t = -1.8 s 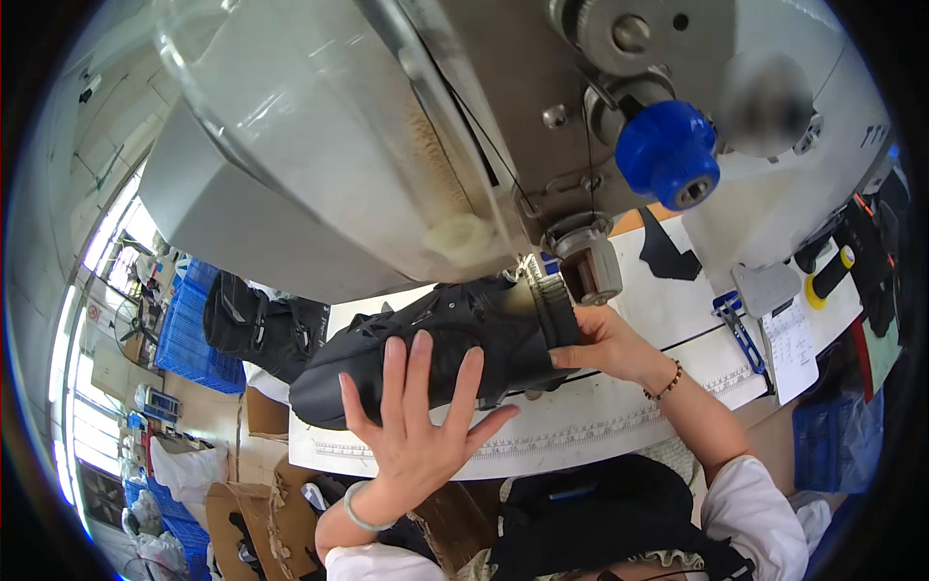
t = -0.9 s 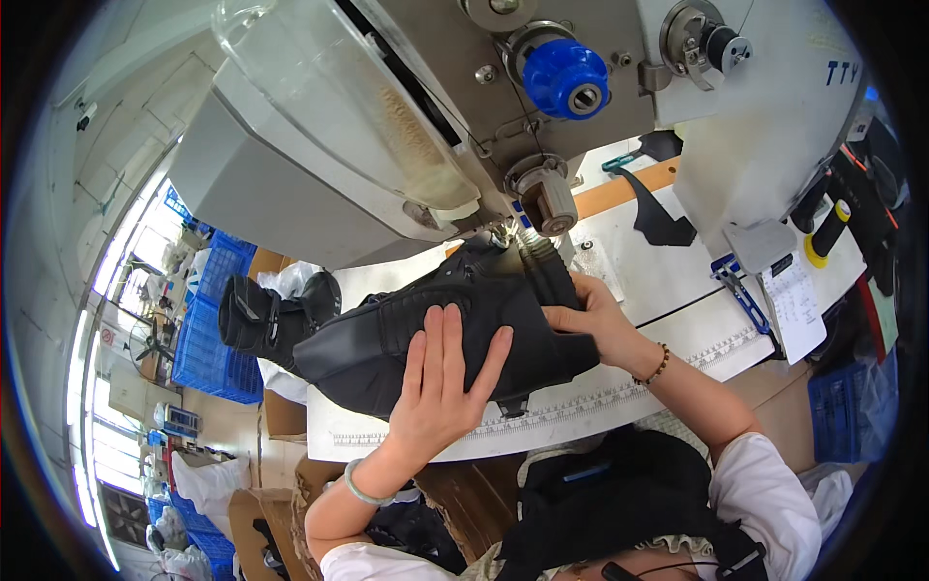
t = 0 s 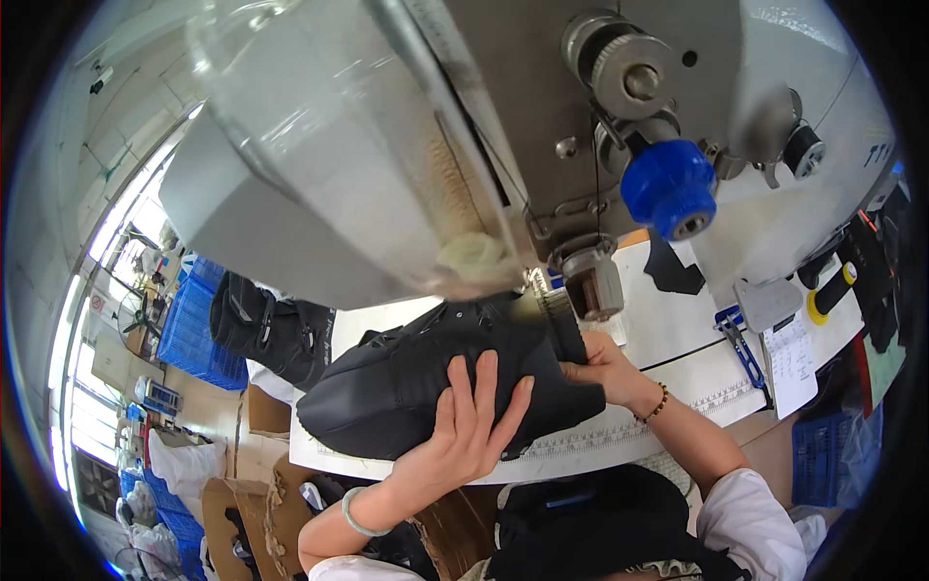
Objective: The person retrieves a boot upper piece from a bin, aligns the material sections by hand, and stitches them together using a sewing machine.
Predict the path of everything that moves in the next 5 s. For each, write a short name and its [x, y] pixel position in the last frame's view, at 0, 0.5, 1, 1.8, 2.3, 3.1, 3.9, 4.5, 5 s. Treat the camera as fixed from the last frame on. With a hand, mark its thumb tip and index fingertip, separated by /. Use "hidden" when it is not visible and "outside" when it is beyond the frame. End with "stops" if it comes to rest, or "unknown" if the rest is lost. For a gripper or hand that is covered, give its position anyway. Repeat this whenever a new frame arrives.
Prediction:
left hand: [484, 412]/[516, 376] [482, 404]/[516, 366] [473, 416]/[502, 365] [481, 410]/[506, 355] [487, 442]/[512, 360] [491, 429]/[508, 352] [489, 439]/[505, 352] [494, 431]/[506, 354] [494, 439]/[507, 340]
right hand: [551, 374]/[532, 358] [550, 364]/[531, 354] [543, 365]/[524, 351] [545, 351]/[530, 331] [546, 354]/[531, 335] [546, 351]/[531, 338] [553, 358]/[535, 344] [551, 364]/[532, 337] [547, 360]/[532, 334]

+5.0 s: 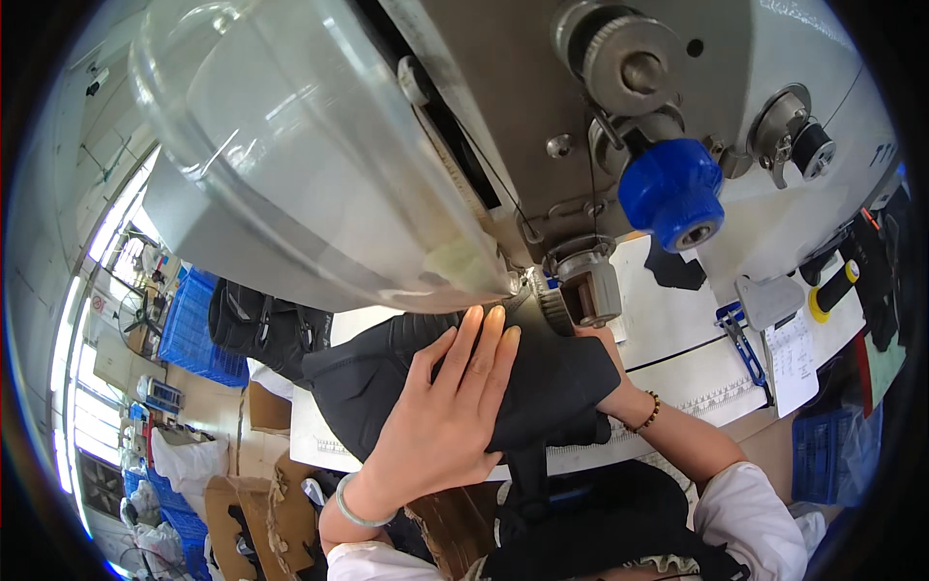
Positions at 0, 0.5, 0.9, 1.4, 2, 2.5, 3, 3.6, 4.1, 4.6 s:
black boot upper with straps: [462, 385] [462, 390] [460, 381] [460, 380] [459, 381] [455, 376] [455, 376] [446, 368] stops
left hand: [491, 439]/[504, 340] [497, 447]/[509, 342] [485, 438]/[501, 332] [473, 438]/[498, 329] [475, 435]/[496, 328] [469, 439]/[510, 335] [472, 432]/[516, 336] [449, 414]/[504, 329] [451, 416]/[504, 329] [454, 416]/[533, 359]

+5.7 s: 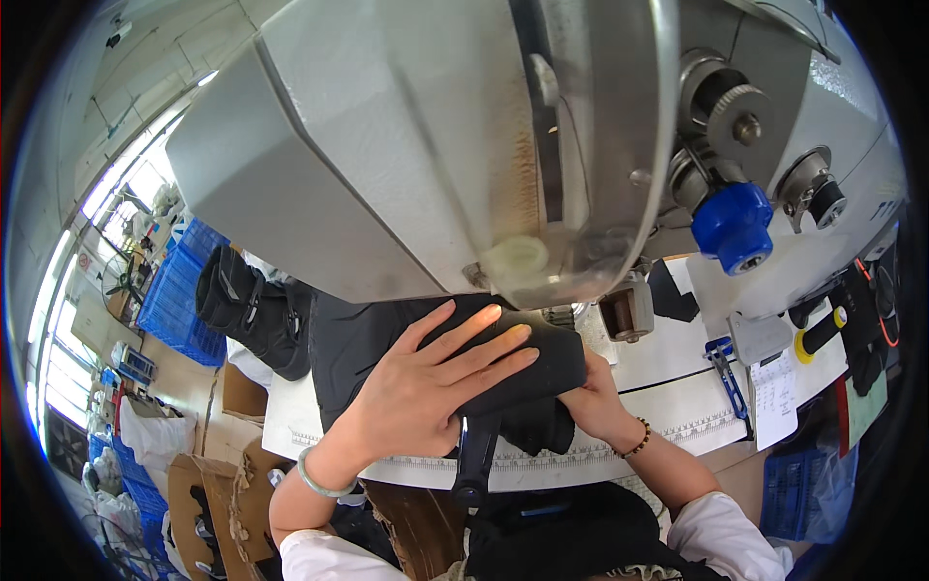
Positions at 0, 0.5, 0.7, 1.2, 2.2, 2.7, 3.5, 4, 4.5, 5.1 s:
black boot upper with straps: [447, 366] [445, 363] [446, 365] [445, 361] [447, 353] [438, 350] [437, 343] [440, 330] [451, 317] [449, 309]
left hand: [446, 408]/[532, 360] [442, 390]/[525, 339] [446, 391]/[530, 336] [426, 377]/[512, 330] [560, 403]/[549, 343] [553, 376]/[554, 331] [532, 366]/[549, 327] [522, 358]/[542, 326] [508, 350]/[532, 324] [495, 341]/[526, 324]
right hand: [540, 381]/[533, 346] [543, 383]/[532, 344] [546, 384]/[532, 345] [538, 373]/[527, 337] [561, 352]/[549, 344] [575, 341]/[560, 344] [598, 252]/[582, 272] [588, 259]/[583, 275] [610, 273]/[596, 295] [605, 306]/[584, 280]

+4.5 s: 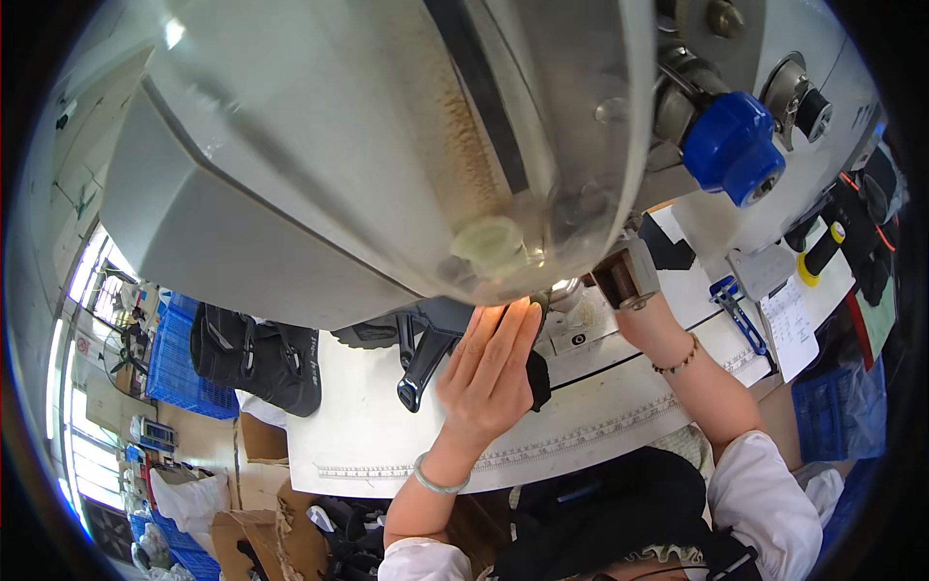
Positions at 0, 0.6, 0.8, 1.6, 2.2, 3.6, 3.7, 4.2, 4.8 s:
black boot upper with straps: [443, 320] [439, 311] [431, 311] [447, 314] [430, 319] [439, 363] [434, 367] [429, 375] [435, 369]
left hand: [509, 341]/[528, 308] [494, 334]/[521, 310] [491, 326]/[518, 304] [483, 329]/[485, 292] [479, 334]/[490, 291] [347, 380]/[332, 387] [348, 379]/[333, 387] [520, 373]/[502, 312] [507, 362]/[523, 321]
right hand: [597, 239]/[587, 265] [599, 273]/[572, 252] [602, 272]/[574, 248] [599, 269]/[570, 251] [578, 249]/[567, 244] [533, 327]/[546, 351] [530, 333]/[541, 356] [528, 352]/[518, 342] [532, 365]/[520, 351]

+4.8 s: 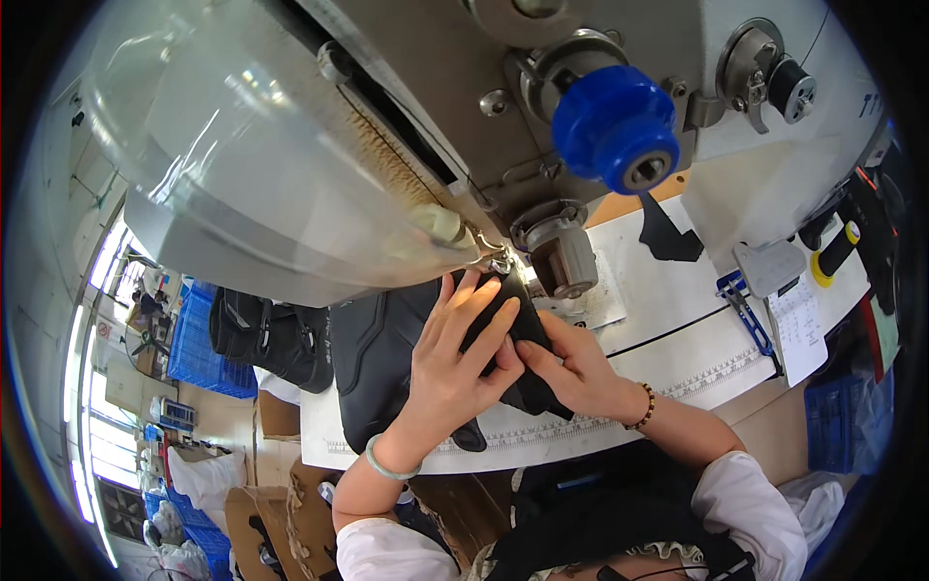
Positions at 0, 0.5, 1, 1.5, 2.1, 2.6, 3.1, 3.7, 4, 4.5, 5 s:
black boot upper with straps: [428, 349] [423, 359] [430, 354] [426, 350] [427, 349] [426, 351] [447, 343] [442, 349] [445, 366] [453, 376] [485, 394]
left hand: [499, 345]/[513, 306] [495, 346]/[503, 302] [501, 346]/[509, 306] [502, 333]/[505, 304] [495, 322]/[501, 289] [498, 320]/[491, 297] [387, 312]/[375, 308] [359, 391]/[370, 380] [398, 440]/[401, 409] [418, 469]/[410, 436] [466, 500]/[465, 475]
right hand: [522, 350]/[513, 334] [524, 355]/[514, 337] [528, 357]/[519, 336] [533, 346]/[519, 330] [530, 334]/[516, 318] [523, 331]/[510, 313] [527, 321]/[524, 334] [527, 312]/[545, 335] [537, 302]/[568, 327] [543, 307]/[575, 321] [548, 282]/[568, 297]

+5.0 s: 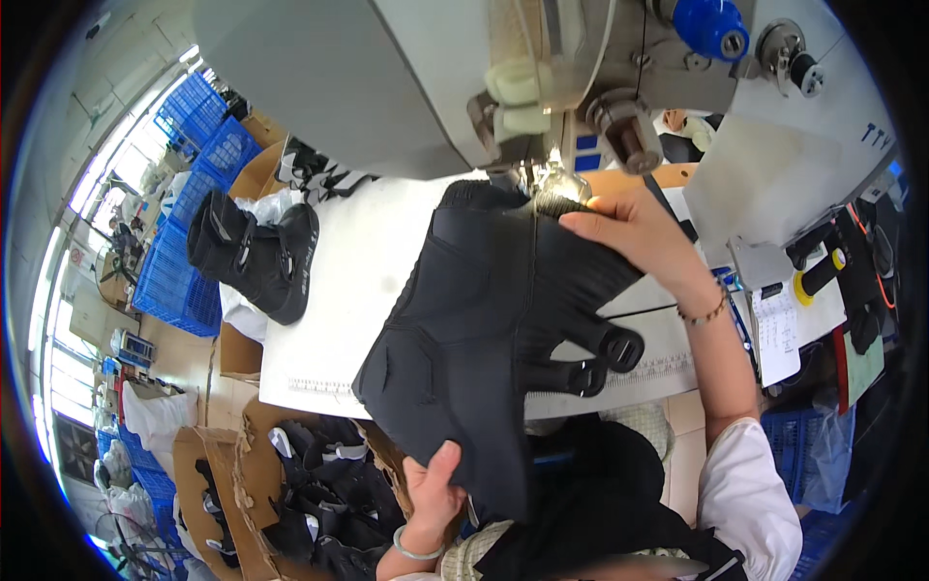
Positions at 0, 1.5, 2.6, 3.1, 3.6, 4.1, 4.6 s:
black boot upper with straps: [483, 327] [521, 334] [515, 329] [509, 321] [479, 324] [455, 321] [438, 317]
left hand: [444, 446]/[445, 419] [549, 231]/[510, 216] [521, 223]/[500, 183] [344, 412]/[381, 443] [463, 448]/[379, 406] [421, 436]/[334, 398] [378, 410]/[311, 350]
right hand: [567, 221]/[578, 245] [587, 224]/[592, 219] [583, 215]/[593, 163] [580, 202]/[603, 171] [593, 211]/[612, 206] [599, 210]/[614, 210] [595, 218]/[610, 215]

